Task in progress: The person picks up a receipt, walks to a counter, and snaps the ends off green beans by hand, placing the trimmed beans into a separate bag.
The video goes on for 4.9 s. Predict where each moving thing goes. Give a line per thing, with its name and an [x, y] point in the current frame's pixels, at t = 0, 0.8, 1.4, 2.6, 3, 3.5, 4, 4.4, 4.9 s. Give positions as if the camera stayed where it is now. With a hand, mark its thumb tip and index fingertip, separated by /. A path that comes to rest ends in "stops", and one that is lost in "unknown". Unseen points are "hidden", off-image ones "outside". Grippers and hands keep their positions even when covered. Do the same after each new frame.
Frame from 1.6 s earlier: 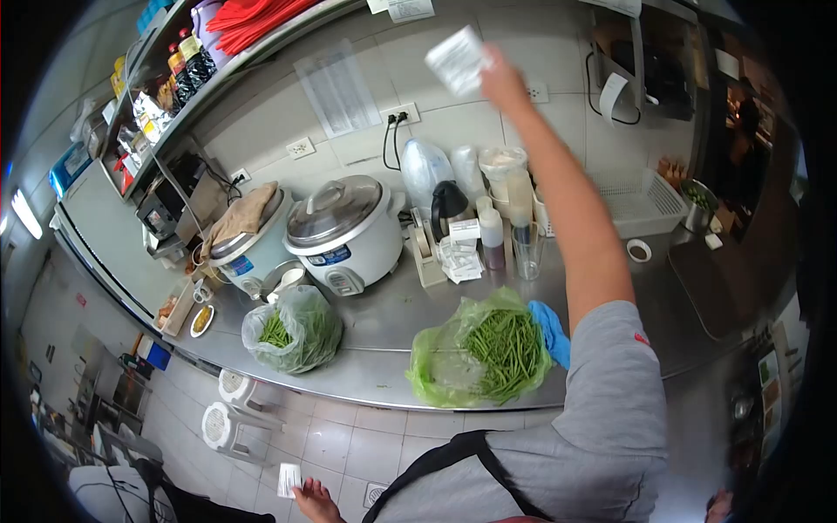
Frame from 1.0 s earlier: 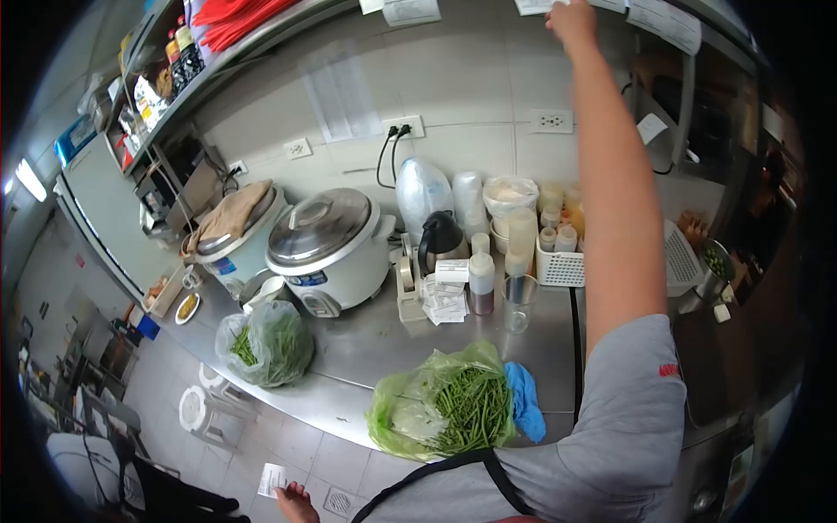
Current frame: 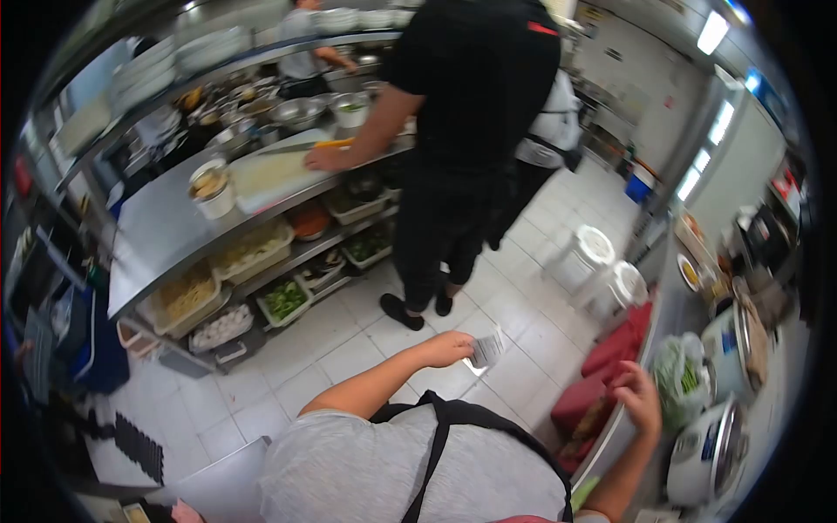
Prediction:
white paper receipt: [485, 352] [326, 215] [309, 115] outside outside outside outside hidden hidden
left hand: [472, 352]/[472, 355] [321, 232]/[322, 236] [298, 120]/[296, 125] [330, 3]/[336, 11] [363, 80]/[366, 76] [350, 192]/[347, 202] [398, 236]/[399, 251] [409, 249]/[411, 273] [435, 335]/[421, 369]
right hand: [618, 394]/[624, 364] [334, 210]/[339, 201] [331, 130]/[333, 124] [337, 124]/[341, 121] [357, 173]/[366, 177] [389, 293]/[394, 295] [419, 296]/[424, 300] [413, 344]/[418, 353] [430, 403]/[435, 408]

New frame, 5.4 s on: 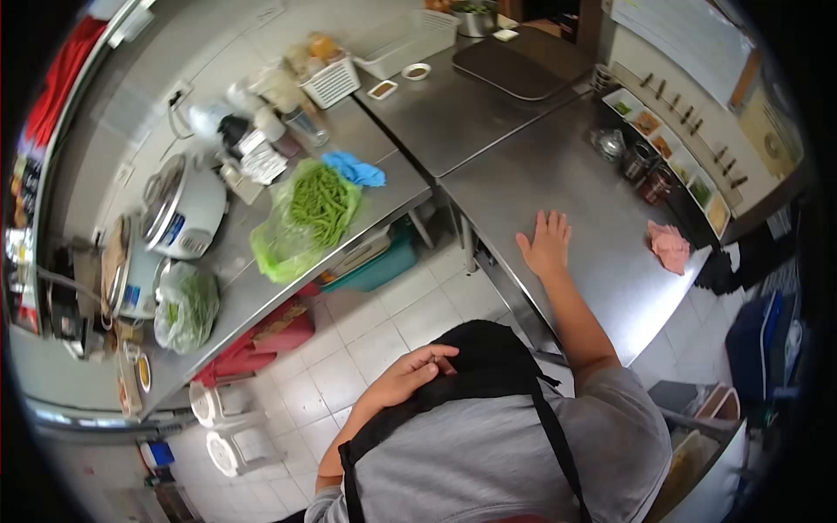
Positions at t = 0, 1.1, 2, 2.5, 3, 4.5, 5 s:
left hand: [438, 367]/[457, 353] [371, 203]/[364, 181] [297, 174]/[291, 167] [310, 210]/[280, 203] [314, 236]/[286, 229] [267, 290]/[245, 290] [257, 261]/[245, 251]
right hand: [521, 236]/[540, 212] [514, 193]/[526, 181] [510, 198]/[513, 185] [509, 199]/[509, 187] [508, 198]/[508, 187] [328, 155]/[331, 152] [383, 167]/[383, 165]

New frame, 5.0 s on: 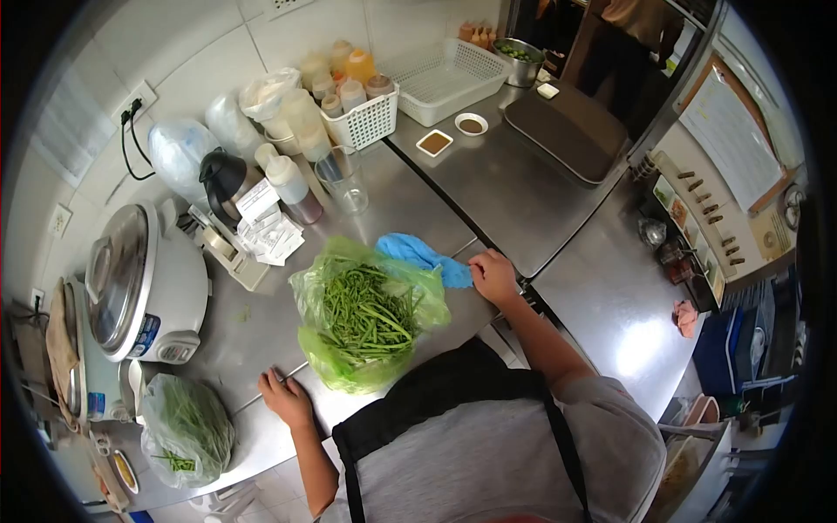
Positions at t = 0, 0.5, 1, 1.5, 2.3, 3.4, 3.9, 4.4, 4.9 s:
left hand: [289, 382]/[269, 370] [287, 389]/[284, 393] [289, 350]/[286, 350] [245, 323]/[225, 317] [259, 320]/[255, 318] [222, 342]/[205, 354] [281, 324]/[269, 311] [284, 324]/[279, 327] [275, 361]/[271, 359]
right hand: [474, 266]/[473, 262] [473, 267]/[472, 263] [480, 281]/[481, 281] [477, 277]/[476, 276] stops

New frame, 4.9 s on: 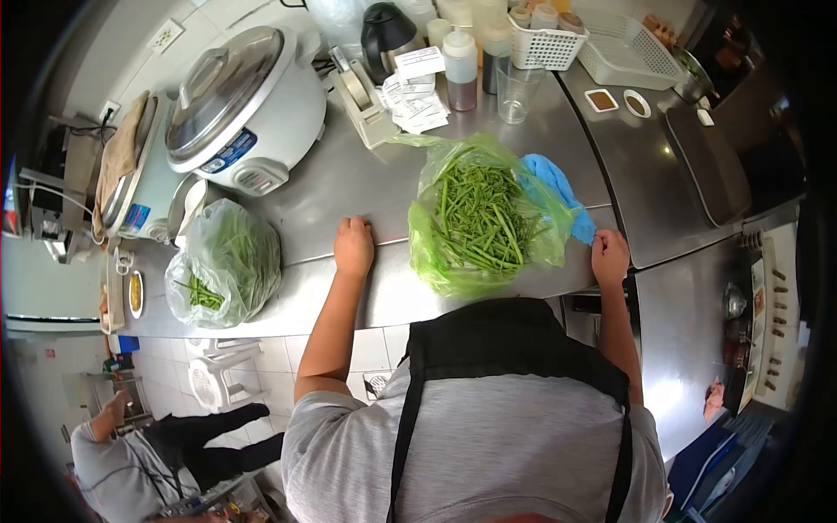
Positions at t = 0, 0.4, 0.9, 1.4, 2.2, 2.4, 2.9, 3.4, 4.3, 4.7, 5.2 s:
left hand: [366, 226]/[362, 223] [370, 219]/[367, 217] [393, 166]/[395, 159] [376, 170]/[372, 169] [432, 194]/[426, 200] [388, 196]/[384, 188] [377, 240]/[376, 236] [298, 221]/[278, 214] [381, 203]/[383, 198] [468, 286]/[473, 268] [459, 282]/[460, 275]
right hand: [599, 237]/[600, 235] [600, 238]/[601, 236] [599, 238]/[601, 236] [600, 235]/[601, 234] [602, 239]/[603, 237] [601, 240]/[603, 239] [600, 240]/[601, 238] [600, 240]/[602, 239] [602, 239]/[603, 238] [602, 240]/[603, 238] [514, 269]/[525, 265]

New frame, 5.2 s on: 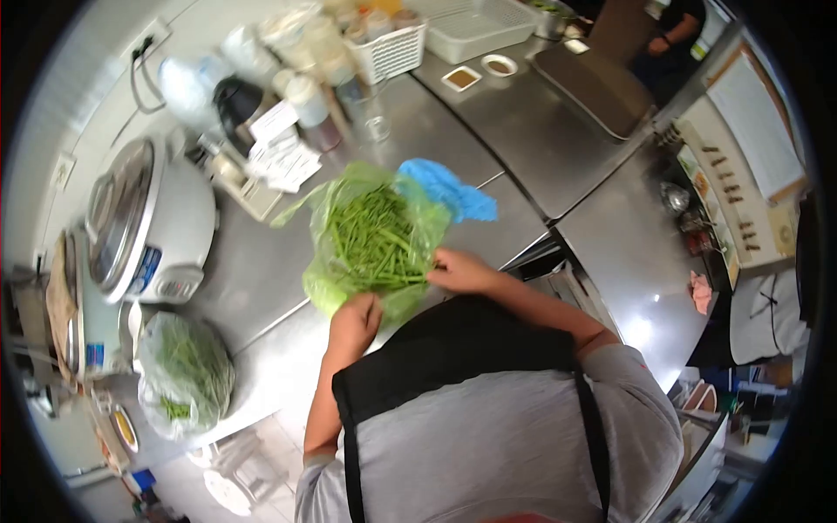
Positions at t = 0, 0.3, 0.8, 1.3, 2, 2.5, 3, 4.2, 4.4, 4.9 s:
single green bean: hidden hidden hidden hidden hidden [364, 249] [383, 256] [393, 258] [385, 265] hidden
left hand: [377, 312]/[376, 305] [341, 303]/[339, 299] [388, 322]/[391, 315] [395, 320]/[398, 304] [421, 315]/[423, 302] [364, 250]/[371, 238] [340, 249]/[359, 250] [382, 263]/[384, 264] [380, 265]/[386, 269] [367, 278]/[361, 279]
right hand: [426, 277]/[438, 268] [457, 234]/[457, 239] [440, 216]/[440, 205] [420, 221]/[421, 215] [432, 238]/[440, 238] [394, 272]/[398, 266] [401, 241]/[401, 248] [407, 263]/[409, 259] [387, 261]/[390, 267] [411, 228]/[411, 214]

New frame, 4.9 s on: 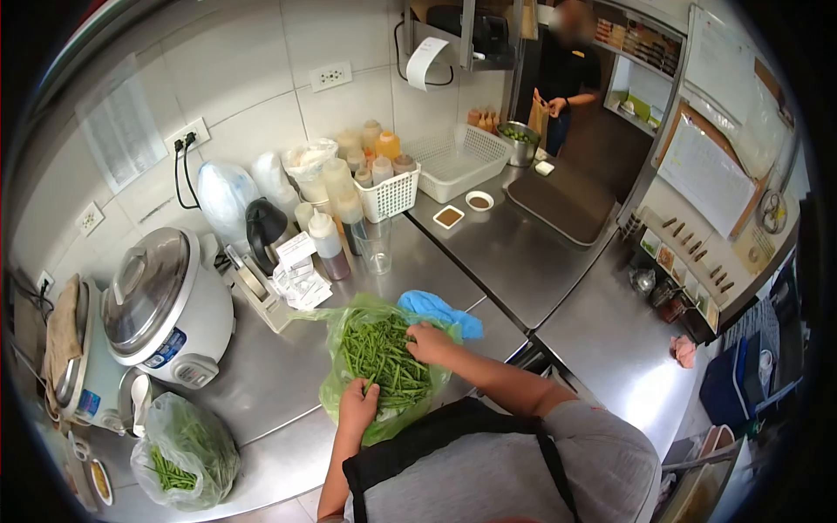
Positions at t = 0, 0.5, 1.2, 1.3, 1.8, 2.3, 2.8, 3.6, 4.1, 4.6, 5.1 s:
single green bean: hidden hidden [398, 363] [395, 363] [403, 367] [387, 352] [380, 348] hidden hidden hidden hidden
left hand: [376, 386]/[370, 387] [371, 373]/[369, 367] [404, 366]/[403, 362] [400, 366]/[399, 360] [411, 373]/[411, 375] [365, 339]/[372, 339] [362, 343]/[366, 339] [377, 375]/[370, 371] [384, 376]/[376, 371] [391, 376]/[383, 366] [393, 373]/[386, 369]
right hand: [411, 346]/[411, 336] [405, 349]/[402, 346] [406, 350]/[406, 349] [405, 350]/[408, 352] [405, 350]/[406, 349] [405, 346]/[406, 350] [396, 356]/[400, 355] [405, 346]/[394, 340] [397, 367]/[399, 359] [404, 365]/[407, 360] [394, 368]/[398, 367]

